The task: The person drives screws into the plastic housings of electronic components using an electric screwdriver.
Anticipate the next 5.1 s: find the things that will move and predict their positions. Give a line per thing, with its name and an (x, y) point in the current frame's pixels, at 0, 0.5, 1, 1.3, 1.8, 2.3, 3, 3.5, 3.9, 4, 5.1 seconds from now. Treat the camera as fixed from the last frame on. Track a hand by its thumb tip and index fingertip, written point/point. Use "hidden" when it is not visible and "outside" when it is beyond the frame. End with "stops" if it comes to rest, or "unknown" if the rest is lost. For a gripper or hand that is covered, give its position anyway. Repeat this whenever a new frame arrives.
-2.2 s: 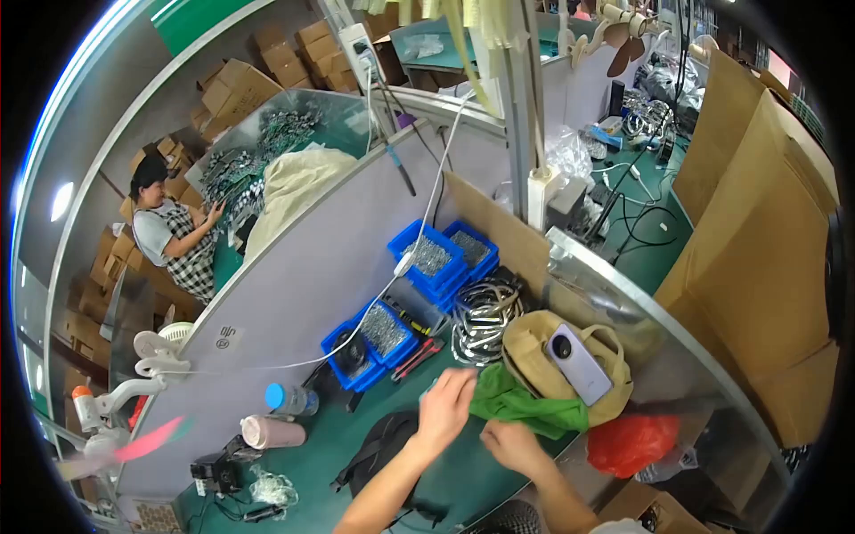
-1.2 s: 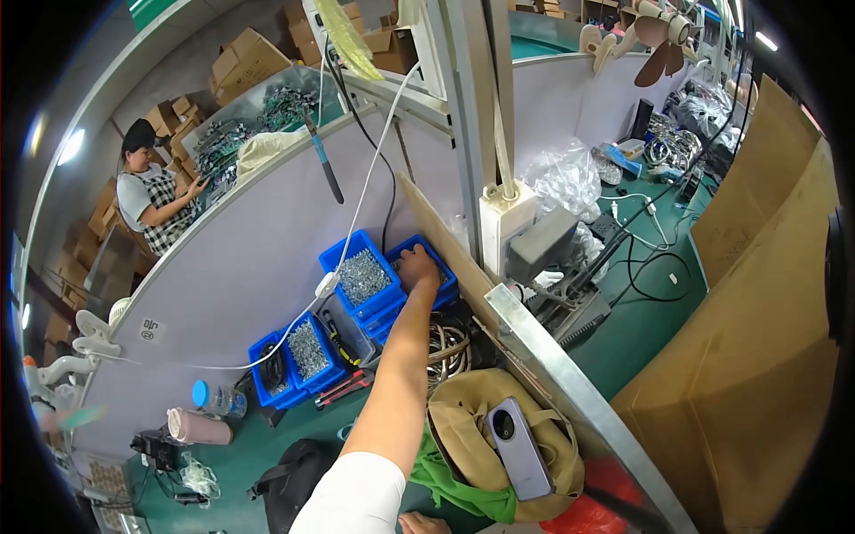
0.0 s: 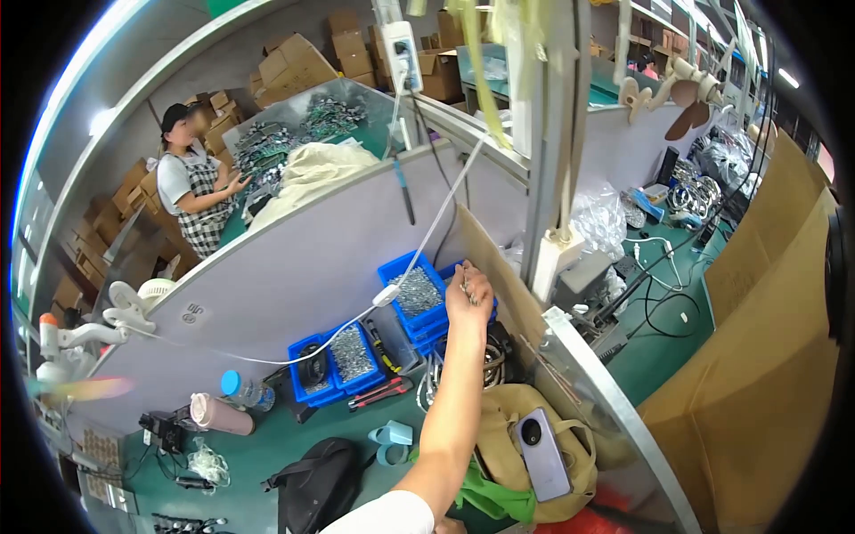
black electric screwdriver: (195, 483) (195, 483) (195, 483) (195, 483) (195, 478) (92, 486) (127, 500) (150, 499) (140, 496) stops
handful of silver screws: (469, 291) (269, 479) outside outside outside outside outside outside outside outside outside
tangle of white bands: (208, 465) (208, 465) (208, 465) (208, 465) (208, 465) (208, 465) (208, 465) (208, 465) (208, 500) (223, 496) (125, 506)
left hand: (457, 264)/(464, 263) (259, 448)/(263, 457) outside outside outside outside outside outside outside outside outside
right hand: (423, 520)/(427, 520) (303, 513)/(307, 499) outside outside (211, 482)/(201, 468) (105, 488)/(102, 472) (144, 502)/(146, 489) (166, 501)/(162, 486) (226, 507)/(218, 492) (240, 499)/(234, 485) (134, 498)/(126, 478)

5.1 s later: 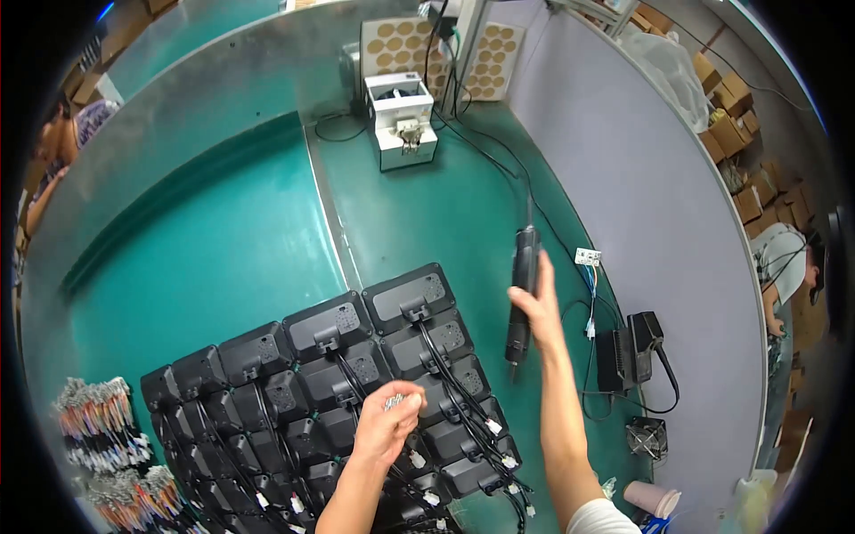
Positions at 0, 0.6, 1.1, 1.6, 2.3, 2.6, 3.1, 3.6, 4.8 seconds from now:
black electric screwdriver: (522, 296) (511, 257) (510, 268) (518, 265) (497, 233) (489, 222) (484, 227) (481, 221) (532, 273)
handful of silver screws: (393, 403) (409, 367) (408, 363) (412, 356) (401, 315) (401, 322) (404, 321) (402, 320) (402, 335)
left hand: (417, 400)/(419, 392) (427, 358)/(434, 354) (423, 350)/(431, 354) (405, 324)/(429, 337) (399, 288)/(408, 288) (402, 291)/(410, 293) (400, 294)/(409, 297) (398, 294)/(406, 300) (399, 305)/(416, 312)
right hand: (513, 288)/(545, 247) (503, 266)/(513, 211) (505, 263)/(531, 221) (509, 259)/(541, 223) unknown

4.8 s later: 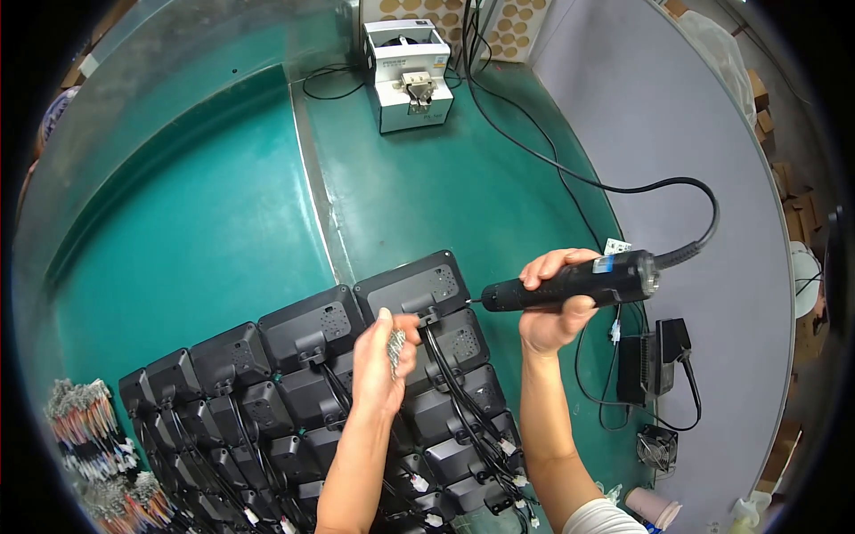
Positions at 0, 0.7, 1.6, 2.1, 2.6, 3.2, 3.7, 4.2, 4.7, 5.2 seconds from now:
black electric screwdriver: (572, 283) (541, 300) (551, 264) (561, 283) (572, 305) (533, 297) (575, 314) (587, 373) (592, 374) (593, 378)
handful of silver screws: (395, 348) (395, 313) (390, 328) (409, 369) (406, 383) (412, 384) (405, 384) (433, 415) (444, 412) (452, 414)
left hand: (392, 311)/(413, 319) (387, 281)/(399, 291) (398, 291)/(403, 296) (431, 352)/(432, 361) (401, 351)/(424, 363) (414, 354)/(426, 355) (419, 363)/(429, 368) (445, 385)/(454, 408) (451, 375)/(459, 402) (455, 372)/(467, 408)
right hand: (592, 308)/(573, 256) (528, 324)/(536, 272) (570, 272)/(553, 243) unknown

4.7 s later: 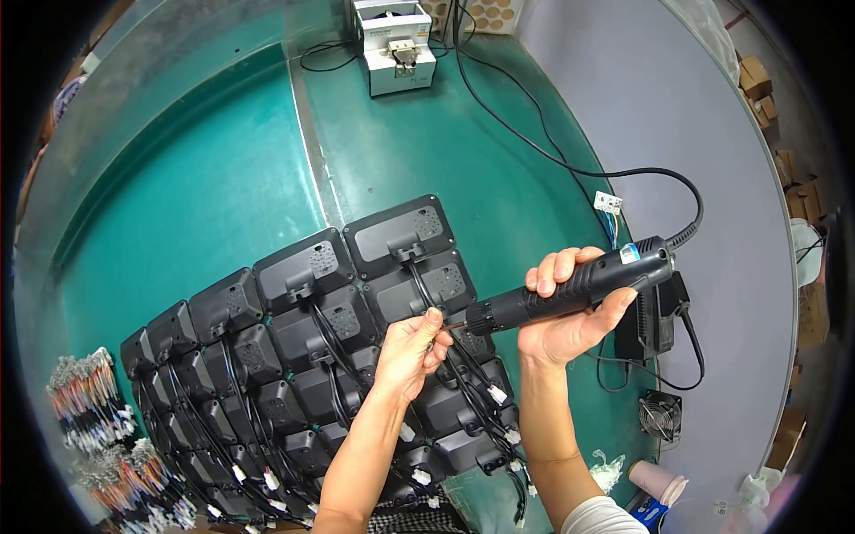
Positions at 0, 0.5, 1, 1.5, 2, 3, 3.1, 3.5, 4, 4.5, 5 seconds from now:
black electric screwdriver: (572, 288) (574, 293) (566, 284) (551, 300) (569, 275) (556, 295) (555, 297) (546, 306) (580, 345) (596, 355) (565, 374)
handful of silver screws: (427, 347) (436, 351) (386, 323) (396, 320) (399, 341) (423, 378) (422, 377) (425, 379) (422, 382) (430, 393) (421, 382)
left hand: (434, 306)/(443, 338) (438, 306)/(453, 346) (372, 294)/(386, 290) (392, 288)/(403, 294) (408, 309)/(413, 310) (419, 348)/(429, 347) (420, 349)/(429, 348) (419, 352)/(429, 355) (441, 372)/(443, 369) (424, 361)/(448, 380) (423, 353)/(431, 350)
right hand: (640, 298)/(586, 256) (638, 303)/(585, 262) (565, 308)/(562, 259) (548, 328)/(549, 276) (600, 289)/(570, 252) unknown

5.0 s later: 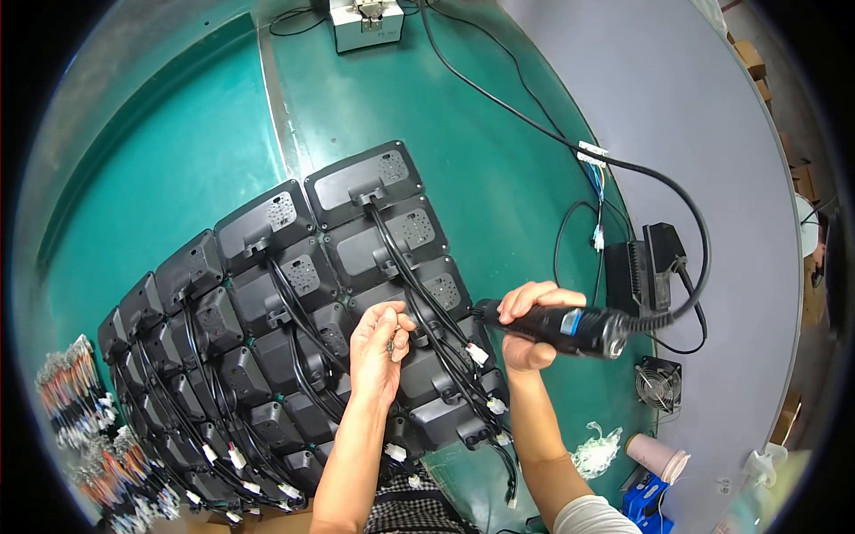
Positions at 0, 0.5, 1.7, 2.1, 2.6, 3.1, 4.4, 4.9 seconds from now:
black electric screwdriver: (553, 326) (579, 300) (581, 319) (565, 324) (562, 328) (608, 382) (575, 401) (596, 380)
handful of silver screws: (391, 343) (392, 364) (418, 400) (426, 403) (424, 403) (420, 405) (419, 395) (415, 405)
left hand: (392, 309)/(401, 307) (402, 331)/(411, 328) (415, 372)/(430, 372) (423, 374)/(432, 373) (426, 377)/(435, 378) (439, 396)/(442, 389) (422, 372)/(429, 367) (436, 393)/(437, 383)
right hand: (547, 364)/(550, 297) (605, 335)/(581, 273) (583, 352)/(579, 288) (555, 358)/(560, 291) (556, 366)/(554, 299) (656, 419)/(623, 349) (568, 438)/(572, 372) (631, 411)/(605, 356)

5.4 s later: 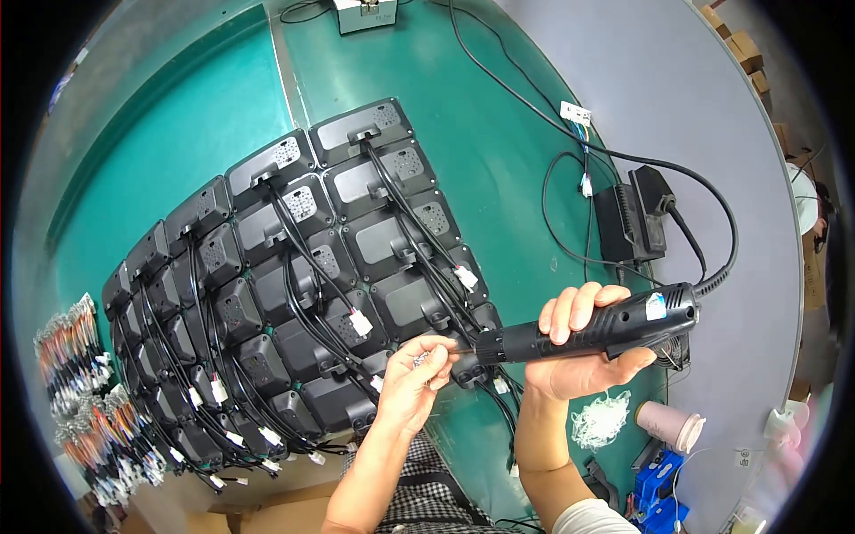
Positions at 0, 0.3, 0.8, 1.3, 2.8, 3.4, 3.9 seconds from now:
black electric screwdriver: (588, 327) (590, 328) (595, 329) (587, 304) (596, 361) (614, 374) hidden
handful of silver screws: (421, 359) (423, 360) (427, 363) (426, 380) (434, 384) (442, 394) (438, 387)
left hand: (442, 347)/(448, 345) (445, 349)/(452, 344) (450, 343)/(461, 344) (446, 361)/(454, 356) (459, 367)/(467, 376) (432, 361)/(461, 382) (437, 359)/(447, 357)
right hand: (658, 367)/(607, 298) (657, 367)/(609, 299) (658, 365)/(612, 302) (597, 332)/(589, 279) (660, 389)/(618, 332) (645, 414)/(626, 347) unknown

